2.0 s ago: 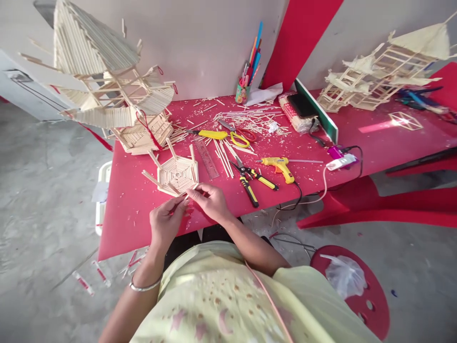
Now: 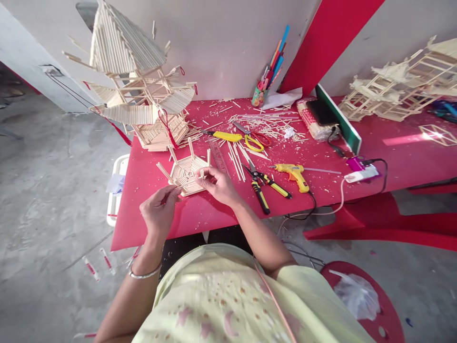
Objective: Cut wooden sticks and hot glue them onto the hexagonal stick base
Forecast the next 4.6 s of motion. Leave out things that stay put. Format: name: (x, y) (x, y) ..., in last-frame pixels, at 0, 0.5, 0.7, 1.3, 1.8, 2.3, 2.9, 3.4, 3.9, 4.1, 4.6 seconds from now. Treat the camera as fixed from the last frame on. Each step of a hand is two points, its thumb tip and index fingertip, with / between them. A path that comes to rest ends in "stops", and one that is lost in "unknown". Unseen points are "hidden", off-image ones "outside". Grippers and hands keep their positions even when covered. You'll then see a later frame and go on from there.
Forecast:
thin wooden stick: (190, 181) (189, 181) (189, 181) (189, 181) (190, 181) (189, 181) (189, 180) (188, 180) (189, 182) (188, 191) (207, 188)
left hand: (177, 190)/(176, 188) (176, 191)/(175, 189) (176, 191)/(174, 188) (176, 191)/(175, 189) (176, 190)/(176, 189) (175, 191)/(175, 189) (174, 190)/(173, 188) (173, 190)/(174, 187) (172, 192)/(174, 190) (174, 197)/(175, 196) (193, 198)/(193, 197)
right hand: (197, 179)/(197, 178) (196, 179)/(197, 178) (195, 179)/(197, 179) (195, 179)/(198, 182) (196, 178)/(197, 182) (196, 180)/(195, 179) (196, 180)/(194, 179) (196, 181)/(194, 179) (200, 182)/(198, 170) (217, 196)/(217, 179) (267, 186)/(276, 174)

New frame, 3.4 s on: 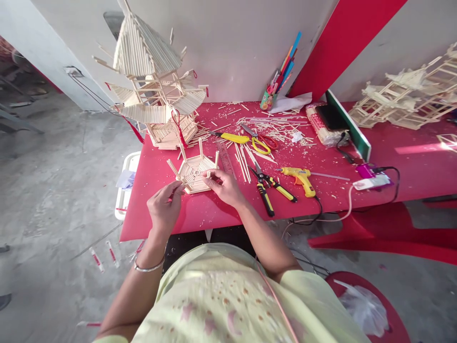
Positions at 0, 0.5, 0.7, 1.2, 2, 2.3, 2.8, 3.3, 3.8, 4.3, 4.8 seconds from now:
thin wooden stick: (196, 178) (196, 180) (195, 189) (213, 187) (211, 180) (198, 178) (208, 185) (211, 187) (224, 190) (217, 179) (260, 161)
yellow and black cutting pliers: (267, 187) (267, 187) (267, 187) (267, 187) (262, 195) (223, 208) (211, 205) (213, 206) (223, 207) (243, 199) (259, 207)
left hand: (181, 187)/(182, 184) (180, 189)/(182, 187) (182, 194)/(182, 193) (200, 196)/(200, 195) (201, 190)/(202, 191) (189, 190)/(190, 191) (195, 197)/(197, 198) (195, 202)/(196, 213) (213, 200)/(211, 206) (210, 193)/(212, 197) (251, 168)/(249, 173)
right hand: (204, 179)/(202, 178) (207, 181)/(206, 169) (224, 195)/(223, 178) (272, 188)/(282, 177) (275, 203)/(243, 197) (230, 231)/(225, 200) (219, 222)/(212, 192) (219, 223)/(213, 198) (226, 222)/(221, 198) (242, 210)/(251, 188) (312, 124)/(330, 120)

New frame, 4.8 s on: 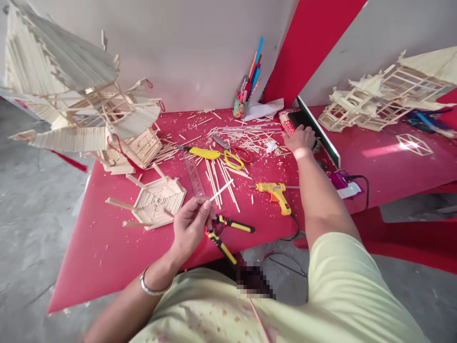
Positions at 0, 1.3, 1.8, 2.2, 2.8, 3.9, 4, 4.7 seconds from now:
thin wooden stick: (221, 191) (180, 192) (145, 209) (175, 208) (172, 216) (167, 218) (167, 217) (169, 231)
black smartphone: (301, 121) hidden outside (182, 321) outside (168, 342) (170, 342) outside
left hand: (209, 202)/(210, 206) (185, 213)/(191, 215) (154, 232)/(157, 236) (179, 229)/(177, 231) (173, 239)/(175, 242) (171, 237)/(170, 248) (172, 236)/(170, 248) (171, 257)/(173, 260)

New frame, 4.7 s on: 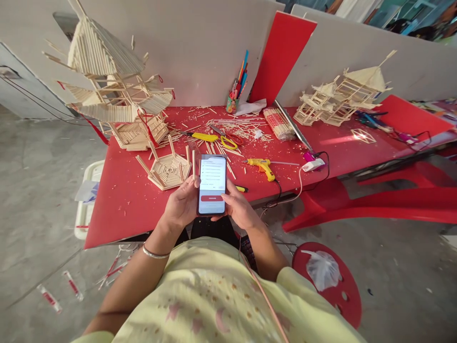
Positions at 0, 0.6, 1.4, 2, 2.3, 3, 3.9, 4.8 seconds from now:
thin wooden stick: (193, 164) (209, 166) (217, 140) (217, 135) (219, 136) (220, 138) stops
black smartphone: (212, 186) (222, 182) (228, 151) (229, 148) (231, 148) (232, 149) stops
left hand: (196, 180)/(195, 186) (208, 177)/(206, 183) (218, 146)/(217, 153) (219, 143)/(219, 149) (221, 143)/(220, 150) (222, 145)/(221, 152) stops
right hand: (221, 194)/(217, 174) (238, 177)/(232, 162) (244, 156)/(239, 145) (239, 170)/(234, 157) (243, 161)/(243, 156) (244, 155)/(240, 145) stops

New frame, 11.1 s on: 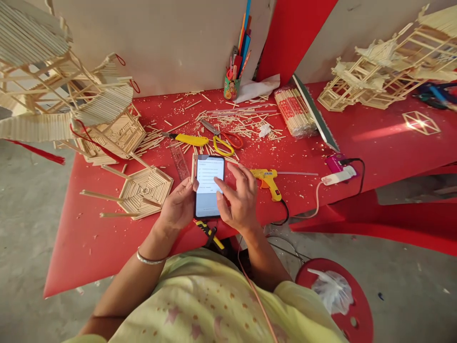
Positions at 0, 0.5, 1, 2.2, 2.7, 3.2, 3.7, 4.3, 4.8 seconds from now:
thin wooden stick: (193, 169) (183, 170) (178, 174) (176, 205) (185, 207) stops
black smartphone: (209, 187) (201, 188) (195, 192) stops
left hand: (193, 183)/(192, 190) (183, 184)/(184, 191) (179, 187)/(179, 193) (163, 217)/(171, 218) (171, 220)/(177, 221) (171, 220)/(177, 221) stops
right hand: (220, 194)/(216, 180) (198, 203)/(215, 175) (202, 196)/(211, 178) (203, 186)/(194, 179) (204, 188)/(194, 180) (203, 188)/(193, 177) (204, 190)/(193, 182) (204, 190)/(193, 180) (209, 199)/(196, 192)

